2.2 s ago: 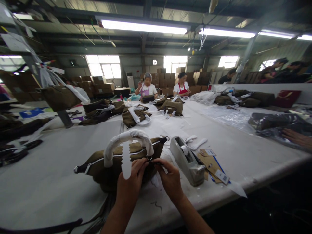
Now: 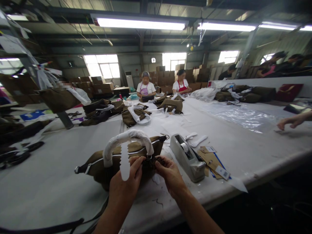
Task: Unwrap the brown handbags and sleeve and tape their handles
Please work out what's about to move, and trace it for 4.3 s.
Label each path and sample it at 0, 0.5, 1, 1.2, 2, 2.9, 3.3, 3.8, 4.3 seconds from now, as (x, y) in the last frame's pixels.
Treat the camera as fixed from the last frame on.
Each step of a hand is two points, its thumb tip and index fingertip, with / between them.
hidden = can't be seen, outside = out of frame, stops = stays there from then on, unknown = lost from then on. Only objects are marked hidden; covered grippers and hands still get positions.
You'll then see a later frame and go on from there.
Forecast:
left hand: (139, 165)/(143, 157) (137, 167)/(142, 160) (140, 168)/(143, 162) (142, 165)/(143, 161) (145, 154)/(145, 152) (151, 165)/(155, 162) (151, 167)/(150, 156) (152, 168)/(152, 155) (152, 168)/(153, 159)
right hand: (155, 162)/(155, 159) (155, 164)/(156, 161) (153, 165)/(152, 162) (153, 166)/(152, 161) (171, 164)/(170, 164) (158, 167)/(156, 168) (159, 165)/(157, 162) (159, 167)/(155, 166) (158, 168)/(152, 168)

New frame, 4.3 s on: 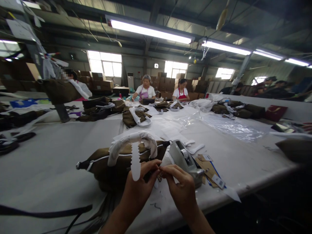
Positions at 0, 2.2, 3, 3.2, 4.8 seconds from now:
white tissue paper sheet: hidden (176, 120) (147, 192) (148, 186) (157, 186)
right hand: (164, 171)/(158, 170) (188, 119)/(185, 119) (160, 183)/(155, 174) (162, 174)/(156, 172) (166, 162)/(156, 168)

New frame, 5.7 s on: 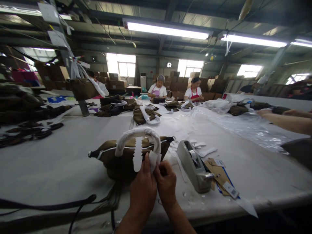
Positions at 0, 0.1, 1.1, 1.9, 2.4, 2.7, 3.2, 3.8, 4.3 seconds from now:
brown handbag with white-wrapped handles and charm: (129, 157) (128, 157) hidden (121, 156) (121, 156) (122, 155) (122, 156) (123, 157) (124, 154)
white tissue paper sheet: (154, 162) (153, 162) hidden (146, 183) (145, 183) (145, 184) (144, 181) (147, 179) (149, 181)
right hand: (154, 164)/(157, 172) (154, 166)/(156, 174) (192, 162)/(190, 157) (219, 176)/(214, 179) (206, 189)/(206, 191) (165, 180)/(165, 184) (154, 158)/(157, 163) (159, 161)/(155, 163) (145, 192)/(149, 187)

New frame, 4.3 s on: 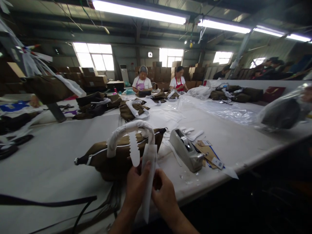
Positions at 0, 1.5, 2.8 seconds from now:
white tissue paper sheet: (149, 175) (146, 176) (145, 181)
left hand: (150, 162)/(149, 161) (145, 184)/(140, 179) (145, 189)/(144, 180)
right hand: (146, 186)/(149, 181) (207, 156)/(203, 159) (147, 184)/(152, 191)

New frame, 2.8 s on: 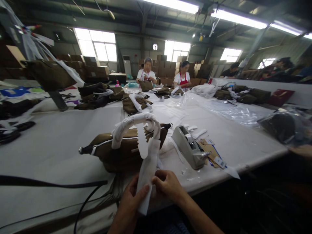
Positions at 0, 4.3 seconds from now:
brown handbag with white-wrapped handles and charm: (123, 149) (126, 164)
white tissue paper sheet: (148, 174) (173, 166)
right hand: (150, 177)/(154, 184) (136, 150)/(135, 147)

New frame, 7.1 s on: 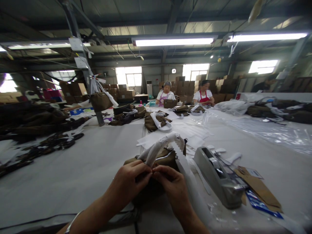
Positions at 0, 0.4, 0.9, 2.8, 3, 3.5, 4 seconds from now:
brown handbag with white-wrapped handles and charm: (153, 172) (152, 172) (149, 175) (162, 185) (162, 187) (162, 183) (231, 124)
white tissue paper sheet: (192, 185) (192, 185) (192, 185) (187, 160) (188, 161) (189, 164) hidden
left hand: (148, 173)/(151, 175) (149, 171)/(151, 172) (119, 154)/(132, 154) (149, 148)/(155, 146) (147, 157)/(149, 151) unknown
right hand: (154, 174)/(154, 172) (155, 172)/(153, 168) (161, 197)/(155, 191) unknown

